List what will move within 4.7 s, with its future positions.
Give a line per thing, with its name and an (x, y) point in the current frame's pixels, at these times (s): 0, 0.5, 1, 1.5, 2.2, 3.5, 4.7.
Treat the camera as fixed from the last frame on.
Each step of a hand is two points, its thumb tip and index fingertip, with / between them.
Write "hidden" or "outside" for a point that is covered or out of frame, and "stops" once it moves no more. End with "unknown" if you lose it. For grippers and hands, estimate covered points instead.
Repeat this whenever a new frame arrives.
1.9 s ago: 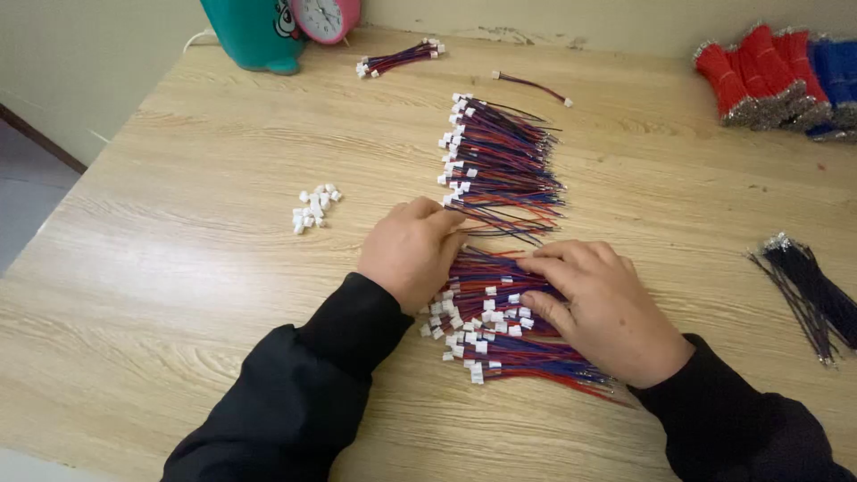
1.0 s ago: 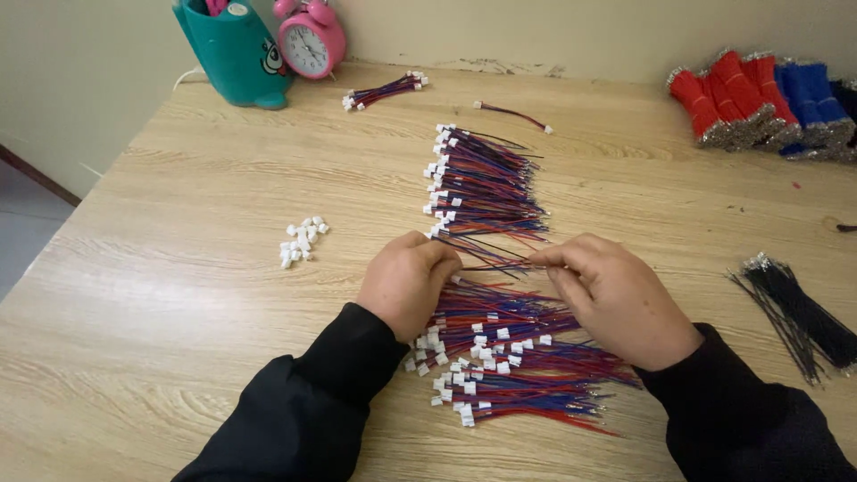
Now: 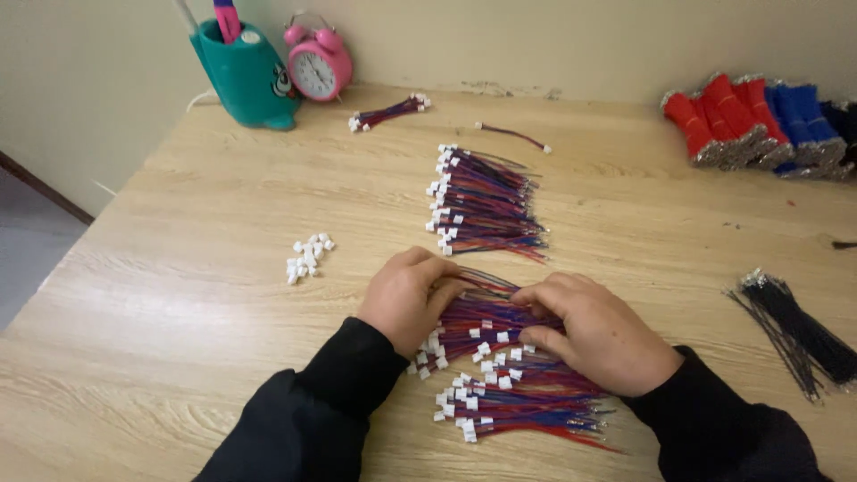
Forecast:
left hand: (463, 285)/(462, 270) (438, 295)/(422, 262) (433, 327)/(440, 274) (442, 306)/(447, 278) (450, 314)/(454, 291) (434, 261)/(443, 241) (443, 254)/(447, 244)
right hand: (522, 334)/(513, 306) (537, 326)/(526, 296) (538, 324)/(532, 318) (533, 343)/(533, 333) (509, 268)/(509, 262) (519, 266)/(521, 264) (492, 247)/(493, 240)

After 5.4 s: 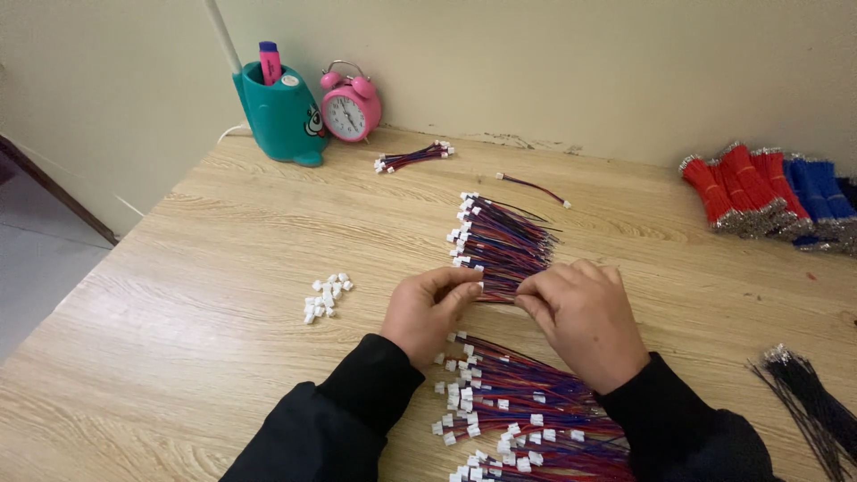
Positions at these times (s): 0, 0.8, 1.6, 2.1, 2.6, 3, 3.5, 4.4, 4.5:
red and blue wire with white connector: (513, 293) (514, 293) (523, 278) (509, 269) (503, 290) hidden hidden hidden hidden
left hand: (480, 292)/(486, 279) (472, 289)/(479, 283) (468, 302)/(460, 288) (461, 293)/(462, 288) (463, 286)/(475, 280) (454, 282)/(462, 269) (469, 299)/(470, 284) (465, 286)/(463, 285) (465, 291)/(463, 283)
right hand: (520, 302)/(522, 296) (520, 295)/(517, 299) (529, 278)/(527, 277) (508, 268)/(502, 258) (515, 290)/(505, 294) (522, 284)/(514, 278) (526, 285)/(516, 275) (536, 336)/(528, 320) (512, 312)/(505, 301)

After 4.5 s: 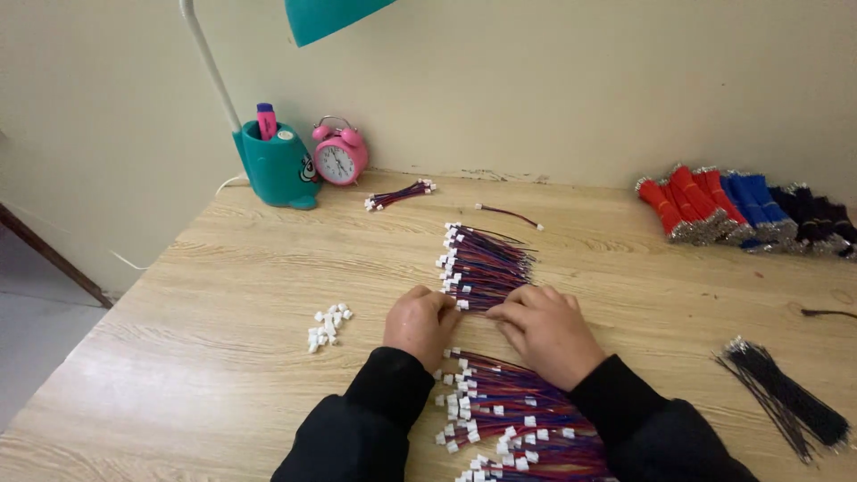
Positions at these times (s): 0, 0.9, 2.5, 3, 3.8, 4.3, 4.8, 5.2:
small bunch of black wires: hidden hidden hidden hidden hidden (756, 368) (793, 355) (793, 352)
left hand: (455, 313)/(453, 305) (443, 305)/(443, 298) outside outside/(367, 478) (472, 443)/(488, 451) outside (758, 439)/(760, 373) (810, 450)/(781, 362)
right hand: (499, 327)/(492, 318) (576, 351)/(567, 344) outside unknown

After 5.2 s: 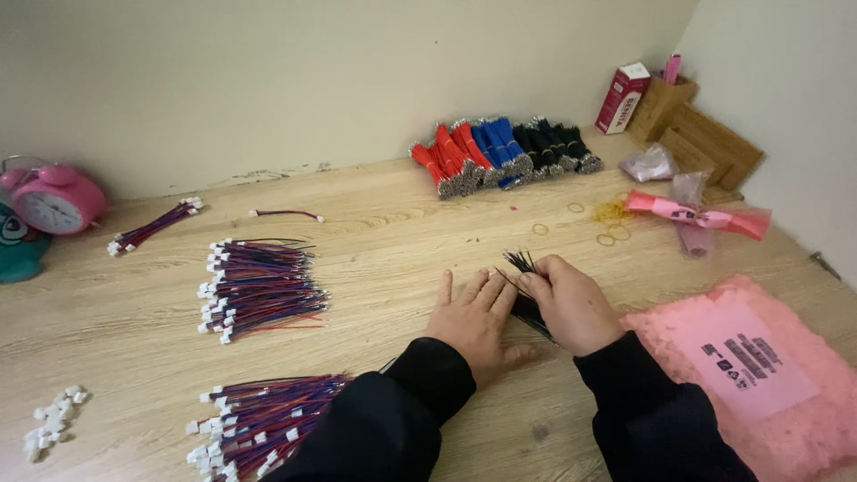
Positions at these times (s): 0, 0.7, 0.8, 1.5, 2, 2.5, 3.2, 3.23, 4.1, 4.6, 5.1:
small bunch of black wires: (529, 270) (492, 260) (512, 226) (333, 327) (275, 321) (279, 337) (260, 325) (258, 324) (260, 347) stops
red and blue wire with white connector: hidden hidden hidden hidden hidden (267, 379) (253, 354) (253, 353) (258, 381) (241, 378) (240, 361)
left hand: (535, 354)/(515, 284) (494, 356)/(478, 298) (498, 356)/(479, 297) (230, 277)/(281, 246) (212, 372)/(219, 351) (237, 388)/(239, 377) (216, 361)/(224, 345) (214, 358)/(223, 343) (222, 397)/(227, 374) (216, 380)/(224, 364) (219, 363)/(224, 343)
right hand: (528, 275)/(533, 275) (497, 271)/(498, 267) (511, 242)/(510, 252) (333, 332)/(345, 338) (264, 333)/(267, 333) (261, 351)/(266, 346) (239, 336)/(241, 334) (238, 334)/(240, 333) (244, 362)/(247, 359) (241, 354)/(246, 356) (247, 353)/(253, 355)

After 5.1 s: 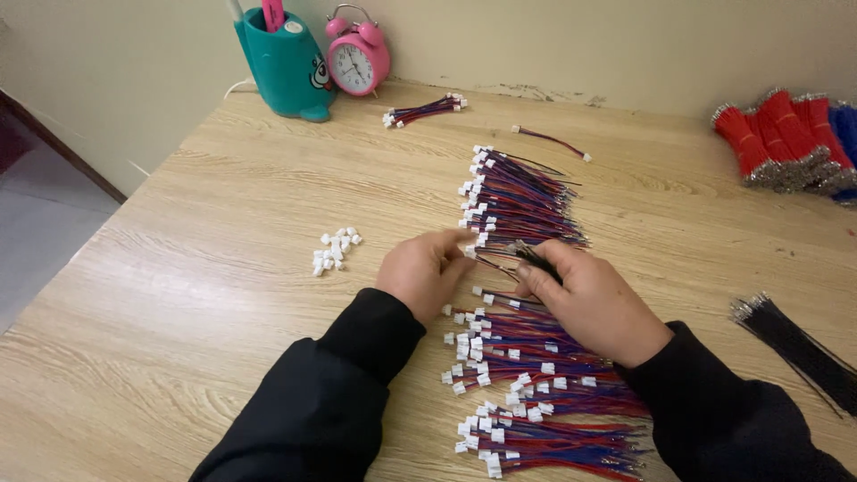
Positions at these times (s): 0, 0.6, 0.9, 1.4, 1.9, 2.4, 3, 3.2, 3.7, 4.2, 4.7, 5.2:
small bunch of black wires: (541, 262) (544, 260) (549, 256) (548, 260) (550, 254) (551, 252) (539, 258) (545, 258) (541, 261) (553, 224) (571, 253) (563, 257)
red and blue wire with white connector: (512, 300) (514, 289) (518, 277) (517, 275) (517, 280) (521, 279) (517, 275) (519, 269) (517, 267) hidden hidden hidden
red and blue wire with white connector: hidden hidden hidden hidden hidden hidden (548, 312) (548, 312) (550, 319) (553, 326) (553, 329) (535, 275)
left hand: (468, 262)/(473, 244) (477, 283)/(483, 272) (475, 268)/(479, 261) (472, 264)/(477, 259) (475, 260)/(482, 255) (480, 257)/(485, 252) (495, 294)/(500, 278) (494, 301)/(497, 291) (513, 316)/(518, 300) (514, 323)/(521, 308) (510, 319)/(512, 307) (499, 271)/(501, 259)
right hand: (526, 267)/(521, 271) (528, 265)/(522, 272) (533, 262)/(527, 269) (530, 265)/(525, 271) (527, 260)/(528, 257) (534, 257)/(531, 251) (535, 268)/(532, 259) (537, 266)/(536, 258) (534, 270)/(531, 263) (540, 232)/(540, 230) (557, 261)/(549, 265) (547, 267)/(538, 267)

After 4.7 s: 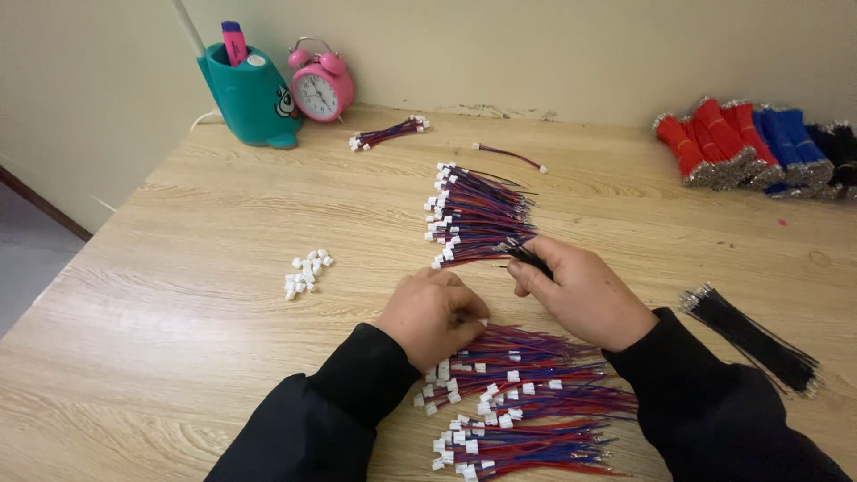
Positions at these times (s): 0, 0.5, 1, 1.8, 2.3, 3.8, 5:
small bunch of black wires: (532, 260) (523, 264) (515, 268) stops
red and blue wire with white connector: (522, 333) (500, 283) (498, 284) (496, 287) (493, 288) hidden hidden
left hand: (481, 327)/(483, 316) (467, 282)/(469, 270) (467, 285)/(470, 278) (466, 283)/(469, 275) (467, 283)/(471, 272) (456, 307)/(462, 296) (464, 280)/(462, 279)
right hand: (519, 268)/(512, 272) (509, 275)/(501, 275) (493, 277)/(511, 292) (489, 278)/(509, 292) (487, 283)/(485, 281) (488, 275)/(488, 282) (479, 280)/(481, 284)

